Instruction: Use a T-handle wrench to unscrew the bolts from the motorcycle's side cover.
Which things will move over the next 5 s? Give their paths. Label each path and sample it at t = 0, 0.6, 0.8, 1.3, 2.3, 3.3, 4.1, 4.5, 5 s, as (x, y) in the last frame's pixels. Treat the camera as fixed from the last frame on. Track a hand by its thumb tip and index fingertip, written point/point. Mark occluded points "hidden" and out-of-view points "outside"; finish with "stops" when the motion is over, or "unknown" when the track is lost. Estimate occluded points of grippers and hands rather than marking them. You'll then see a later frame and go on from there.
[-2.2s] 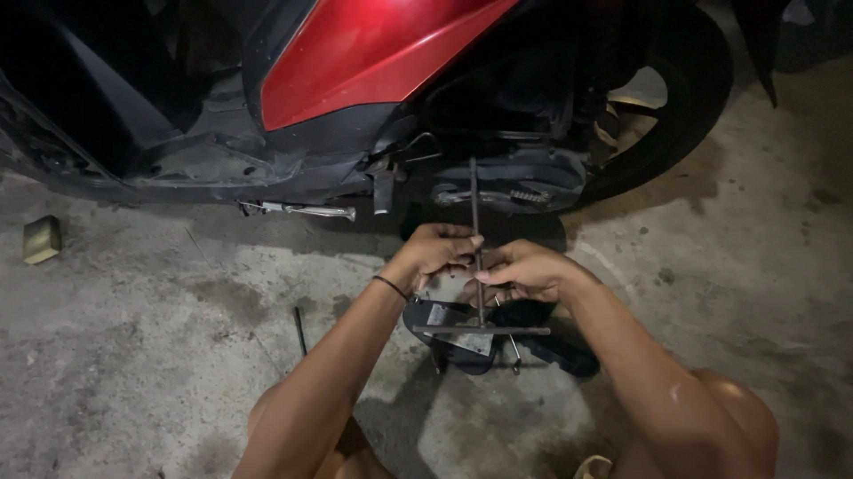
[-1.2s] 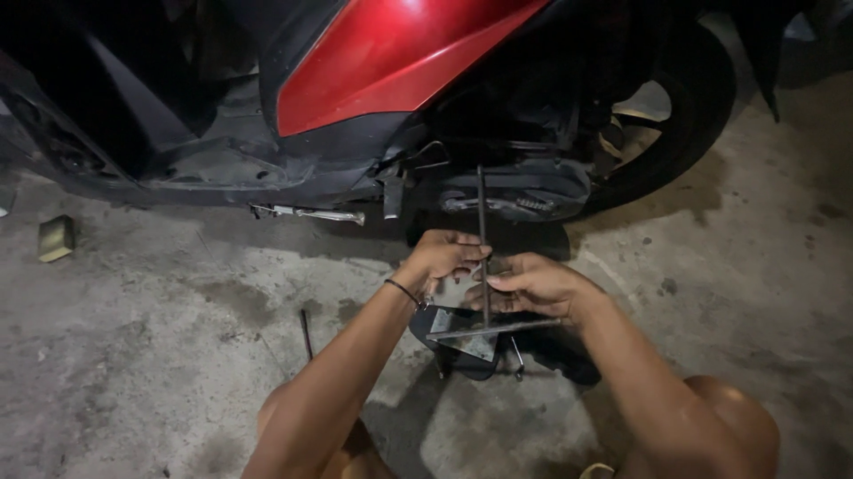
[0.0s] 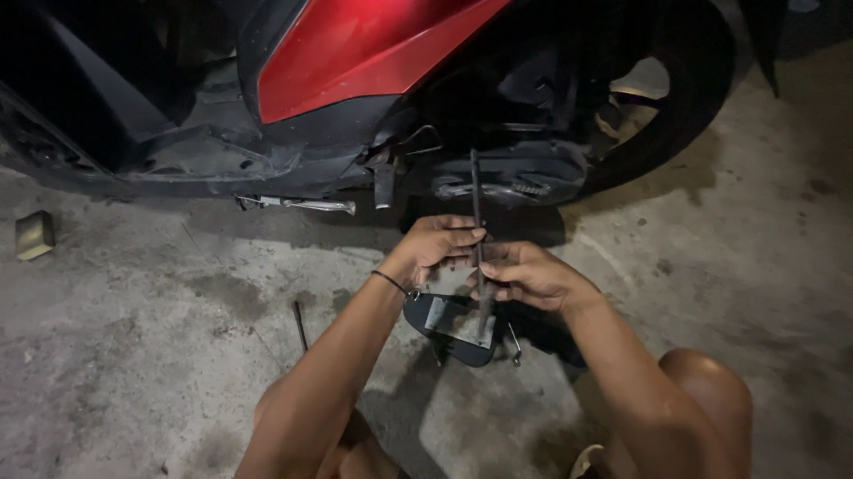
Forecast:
left hand: (486, 231)/(475, 221) (493, 237)/(485, 226) (486, 237)/(477, 226) (489, 235)/(482, 229) (483, 243)/(475, 227) (493, 250)/(484, 248) (483, 251)/(479, 242) (490, 245)/(481, 246) (493, 248)/(483, 242)
right hand: (476, 270)/(470, 260) (486, 265)/(478, 260) (480, 271)/(471, 265) (478, 272)/(475, 266) (487, 277)/(475, 269) (474, 273)/(476, 276) (482, 280)/(476, 279) (472, 281)/(475, 281) (474, 283)/(474, 287)

